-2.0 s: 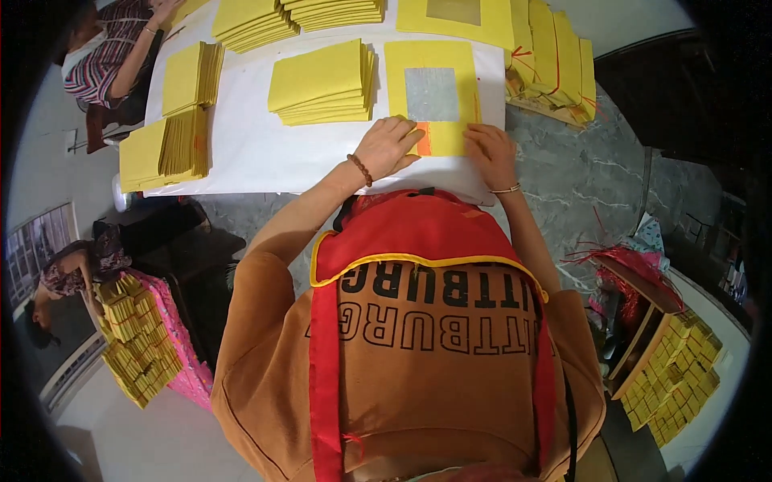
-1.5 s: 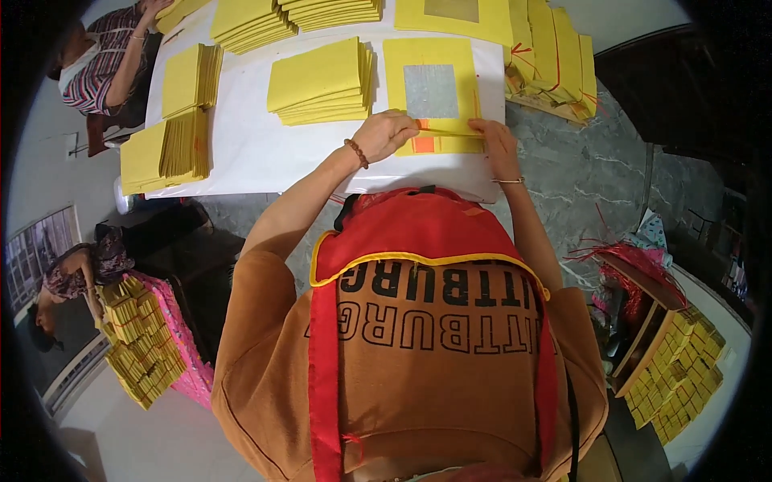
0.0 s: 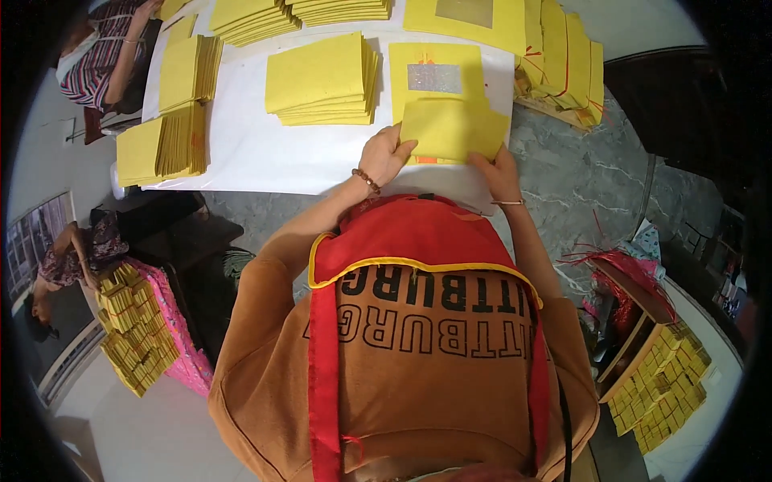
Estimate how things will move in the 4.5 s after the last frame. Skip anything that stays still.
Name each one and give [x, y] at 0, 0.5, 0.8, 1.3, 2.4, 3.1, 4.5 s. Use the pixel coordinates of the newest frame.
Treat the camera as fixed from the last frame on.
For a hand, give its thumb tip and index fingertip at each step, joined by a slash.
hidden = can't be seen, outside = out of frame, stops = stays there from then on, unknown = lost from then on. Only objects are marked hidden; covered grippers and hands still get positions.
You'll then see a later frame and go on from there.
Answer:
yellow joss paper with silver foil patch: [452, 133] [444, 123] [445, 123] [443, 125] [460, 116] [320, 79] [310, 67]
yellow joss paper with silver foil patch: [437, 77] [437, 77] [437, 77] [437, 77] [437, 77] [437, 77] [442, 101]
left hand: [414, 143]/[409, 135] [413, 133]/[397, 106] [422, 143]/[420, 108] [452, 156]/[463, 127] [455, 138]/[472, 110] [317, 108]/[334, 76] [414, 153]/[415, 126]
right hand: [470, 155]/[472, 142] [468, 141]/[484, 115] [467, 140]/[481, 116] [468, 136]/[480, 115] [534, 140]/[519, 124] [499, 133]/[494, 124] [484, 123]/[487, 110]

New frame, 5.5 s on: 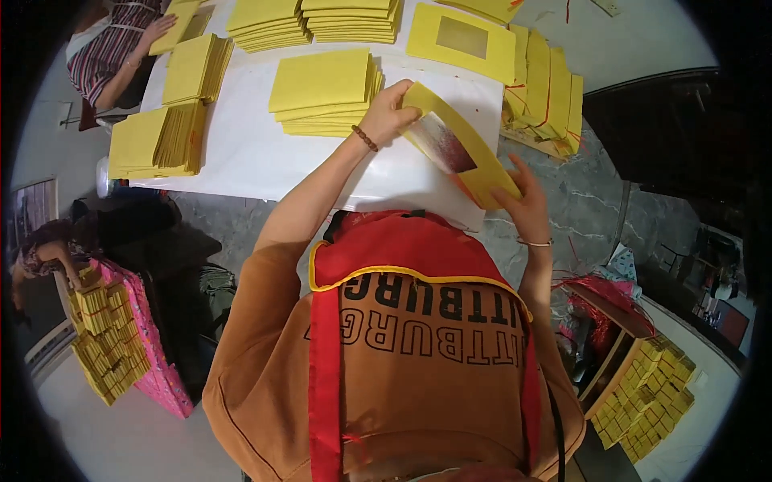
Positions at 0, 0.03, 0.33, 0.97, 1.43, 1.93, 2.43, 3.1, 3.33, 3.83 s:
yellow joss paper with silver foil patch: [458, 145] [461, 143] [488, 142] [485, 138] [464, 150] [456, 134] [458, 119] [460, 115] [469, 110] [470, 116]
left hand: [419, 113]/[425, 99] [419, 112]/[425, 99] [424, 116]/[429, 103] [436, 161]/[466, 149] [397, 178]/[424, 169] [403, 159]/[399, 158] [406, 146]/[395, 147] [401, 143]/[393, 126] [403, 146]/[402, 118] [440, 175]/[449, 149]
right hand: [492, 190]/[503, 156] [493, 192]/[505, 159] [494, 179]/[502, 160] [490, 166]/[483, 160] [480, 194]/[490, 176] [458, 180]/[459, 172] [458, 164]/[467, 148] [456, 165]/[463, 152] stops

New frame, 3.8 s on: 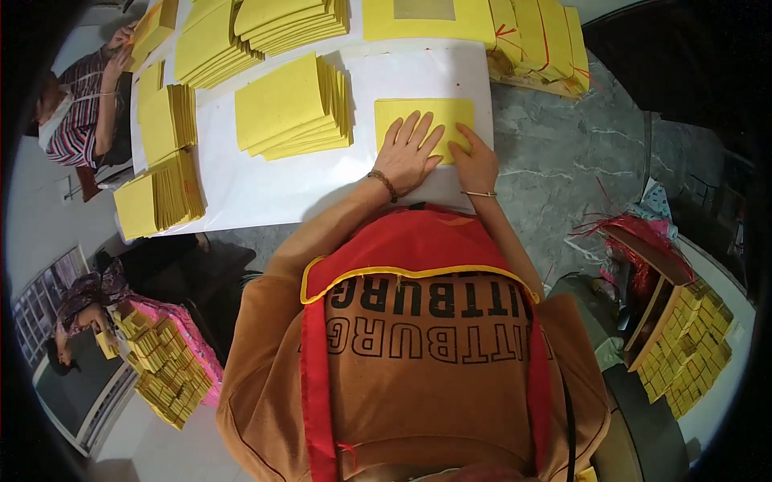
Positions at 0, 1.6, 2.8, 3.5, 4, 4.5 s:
yellow joss paper with silver foil patch: [425, 130] [293, 94] hidden hidden hidden hidden
stack of folded yellow papers: [293, 108] [293, 108] [301, 114] [386, 116] [395, 124] [386, 132]
left hand: [438, 158]/[441, 129] [296, 115]/[301, 92] [285, 118]/[283, 109] [368, 150]/[332, 79] [372, 161]/[347, 91] [395, 106]/[391, 65]
right hand: [452, 146]/[459, 129] [367, 76]/[369, 80] [340, 113]/[352, 84] [417, 164]/[424, 103] [422, 157]/[443, 93] [416, 159]/[440, 90]

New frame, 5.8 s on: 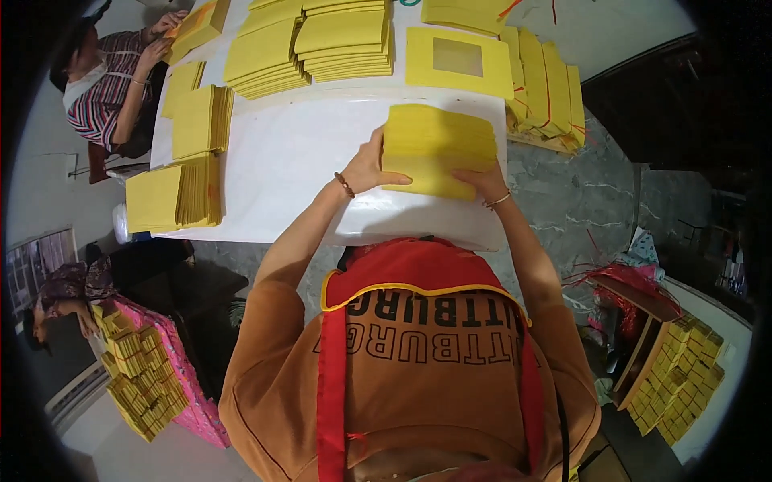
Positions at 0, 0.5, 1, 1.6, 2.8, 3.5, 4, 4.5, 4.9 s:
stack of folded yellow papers: [439, 149] [428, 125] [438, 149] [444, 137] [456, 164] [445, 165] [439, 155] [438, 155] [424, 154]
left hand: [404, 183]/[394, 122] [428, 171]/[418, 128] [421, 191]/[410, 129] [427, 185]/[403, 120] [430, 163]/[422, 129] [435, 169]/[411, 134] [432, 177]/[393, 124] [424, 183]/[393, 133] [412, 162]/[385, 137]
right hand: [452, 176]/[460, 142] [453, 179]/[452, 144] [433, 196]/[451, 137] [447, 165]/[447, 143] [464, 150]/[434, 139] [462, 162]/[433, 152] [450, 162]/[439, 145] [440, 176]/[439, 154] [431, 159]/[427, 143]

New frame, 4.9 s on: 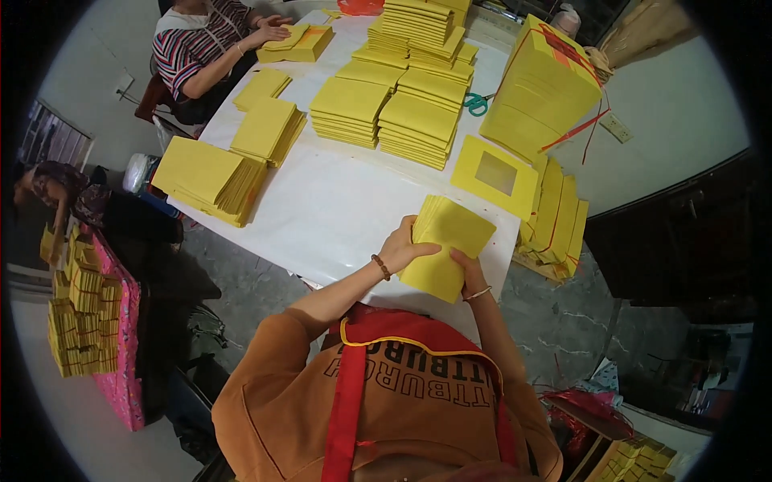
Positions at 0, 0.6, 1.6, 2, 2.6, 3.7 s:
stack of folded yellow papers: [446, 245] [424, 224] [369, 54] [370, 61] [370, 60] [394, 38]
left hand: [436, 248]/[419, 220] [417, 228]/[402, 195] [360, 45]/[367, 53] [360, 49]/[367, 57] [358, 43]/[363, 48] [561, 46]/[565, 41]
right hand: [450, 251]/[450, 237] [431, 227]/[430, 215] [383, 61]/[386, 68] [384, 70]/[385, 77] [387, 116]/[387, 114] [576, 65]/[583, 59]

